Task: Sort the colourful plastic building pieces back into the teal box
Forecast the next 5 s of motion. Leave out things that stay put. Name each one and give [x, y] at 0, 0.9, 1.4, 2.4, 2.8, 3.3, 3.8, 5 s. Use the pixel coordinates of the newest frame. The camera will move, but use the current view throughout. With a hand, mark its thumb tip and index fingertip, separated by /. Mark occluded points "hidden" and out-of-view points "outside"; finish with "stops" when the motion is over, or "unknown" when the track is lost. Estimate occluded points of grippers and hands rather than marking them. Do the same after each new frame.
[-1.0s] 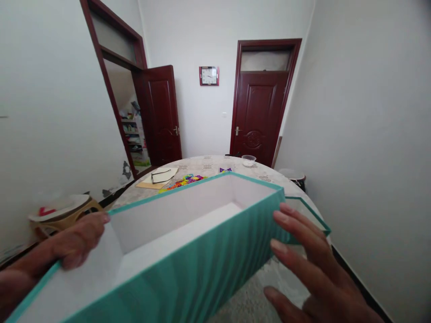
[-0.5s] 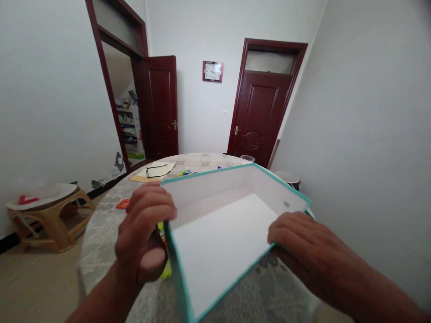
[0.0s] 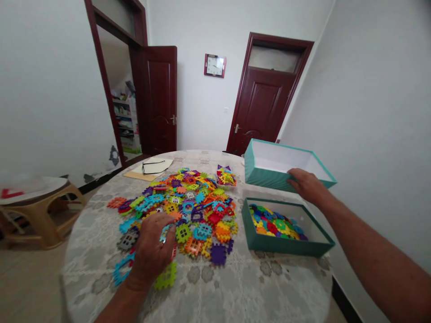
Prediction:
light teal patterned box: [286, 169] [268, 186] [269, 186] [273, 192] stops
dark teal box: [284, 230] [284, 230] [284, 230] [282, 228] [286, 231] [273, 242] [194, 215] [194, 206]
batch of colourful plastic gears: [276, 224] [276, 224] [276, 224] [274, 221] [275, 224] [249, 232] hidden hidden
left hand: [172, 226]/[174, 221] [173, 231]/[177, 228] [173, 231]/[177, 229] [177, 231]/[181, 231] [182, 233]/[186, 231] [190, 280]/[194, 235] [148, 243]/[138, 210] [150, 206]/[153, 213]
right hand: [290, 180]/[286, 177] [276, 196]/[271, 195] [276, 196]/[272, 196] [292, 246]/[292, 237] [296, 249]/[297, 246] [286, 272]/[286, 262] [191, 202]/[202, 205] [220, 202]/[227, 185]

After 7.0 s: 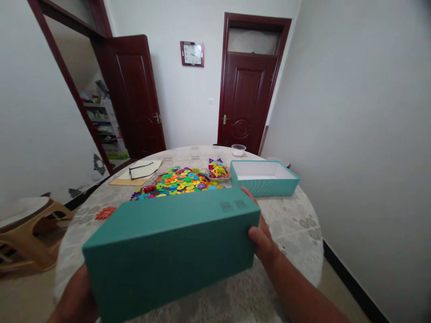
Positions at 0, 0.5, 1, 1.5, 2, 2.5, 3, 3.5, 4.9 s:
dark teal box: [175, 251] [260, 285] [274, 236] [281, 212] [273, 207] [275, 204] [278, 207] stops
right hand: [253, 228]/[244, 191] [324, 290]/[306, 255] unknown

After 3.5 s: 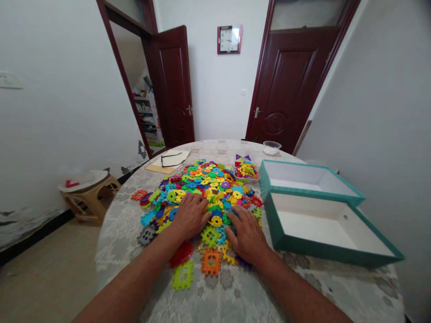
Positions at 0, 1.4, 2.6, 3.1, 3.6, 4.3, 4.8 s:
clear plastic tray: [246, 169] [246, 169] [246, 167] [238, 158] [227, 189] [218, 192] [219, 171]
batch of small colourful connector pieces: [246, 168] [246, 168] [246, 167] [238, 160] [227, 190] [217, 192] [215, 186]
left hand: [211, 213]/[208, 207] [214, 199]/[207, 199] [239, 174]/[235, 170] [227, 172]/[222, 172] [211, 208]/[214, 209] [206, 209]/[206, 213] [185, 201]/[183, 194]
right hand: [228, 228]/[226, 215] [234, 215]/[234, 220] [235, 217]/[232, 221] [237, 215]/[233, 216] [242, 205]/[243, 202] [226, 206]/[236, 208] [221, 193]/[235, 185]

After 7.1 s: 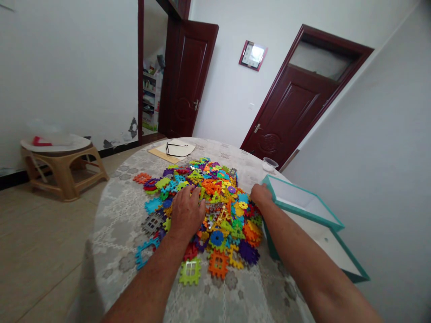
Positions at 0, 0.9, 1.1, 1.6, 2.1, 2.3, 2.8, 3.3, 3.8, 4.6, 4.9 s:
left hand: [202, 200]/[202, 190] [202, 200]/[201, 191] [202, 199]/[201, 191] [203, 200]/[202, 192] [204, 199]/[202, 191] [205, 199]/[202, 191] [209, 198]/[205, 188] [217, 206]/[215, 194] [220, 219]/[220, 214] [196, 281]/[195, 224] [204, 268]/[200, 224]
right hand: [255, 194]/[255, 190] [247, 199]/[251, 194] [249, 200]/[252, 197] [254, 203]/[252, 200] [243, 197]/[248, 199] [242, 200]/[248, 198] [227, 234]/[231, 216] [230, 234]/[230, 221] [241, 227]/[237, 220] [214, 267]/[219, 229] [215, 254]/[218, 227]

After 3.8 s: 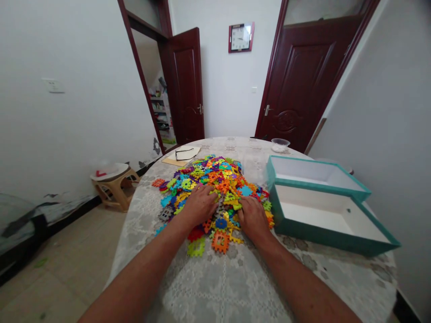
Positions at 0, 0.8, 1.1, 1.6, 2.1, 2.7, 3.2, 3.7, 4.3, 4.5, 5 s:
lime green gear piece: hidden hidden hidden hidden hidden hidden [201, 218] [201, 218] [207, 216] [208, 208] [212, 211]
left hand: [217, 204]/[217, 200] [202, 254]/[198, 211] [208, 244]/[201, 211] [201, 249]/[200, 205] [215, 232]/[206, 202] [202, 206]/[200, 194] [189, 225]/[178, 200] [206, 222]/[194, 201] [210, 227]/[203, 202] [209, 226]/[203, 200] [210, 227]/[208, 204]
right hand: [241, 209]/[238, 203] [215, 242]/[215, 211] [215, 232]/[215, 211] [214, 230]/[215, 210] [216, 215]/[216, 200] [208, 182]/[212, 176] [218, 169]/[220, 168] [231, 247]/[230, 219] [210, 233]/[209, 209] [212, 221]/[211, 202] [220, 214]/[217, 204]

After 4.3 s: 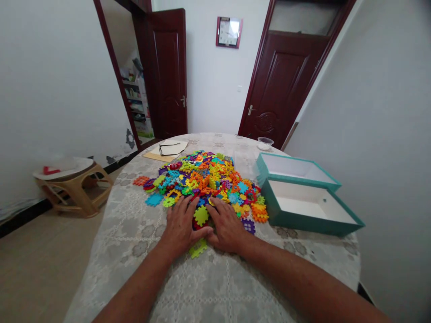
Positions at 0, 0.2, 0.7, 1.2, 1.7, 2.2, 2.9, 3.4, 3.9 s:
purple square building piece: [249, 227] [249, 227] [249, 227] [249, 227] [249, 227] [233, 227] [237, 205] [229, 208] [225, 214]
lime green gear piece: [201, 215] [202, 207] [206, 209] [223, 205] [223, 208] [223, 208] [223, 208] [217, 210] [212, 217]
left hand: [207, 227]/[198, 200] [206, 226]/[199, 198] [206, 226]/[204, 202] [226, 216]/[223, 196] [204, 216]/[205, 206] [202, 245]/[209, 231] [202, 215]/[209, 209] [208, 213]/[211, 208] [215, 225]/[223, 208]
right hand: [207, 232]/[206, 207] [209, 220]/[207, 200] [217, 212]/[213, 201] [235, 200]/[227, 189] [243, 191]/[235, 186] [239, 235]/[231, 213] [238, 209]/[239, 191] [231, 215]/[231, 193] [223, 227]/[217, 205]

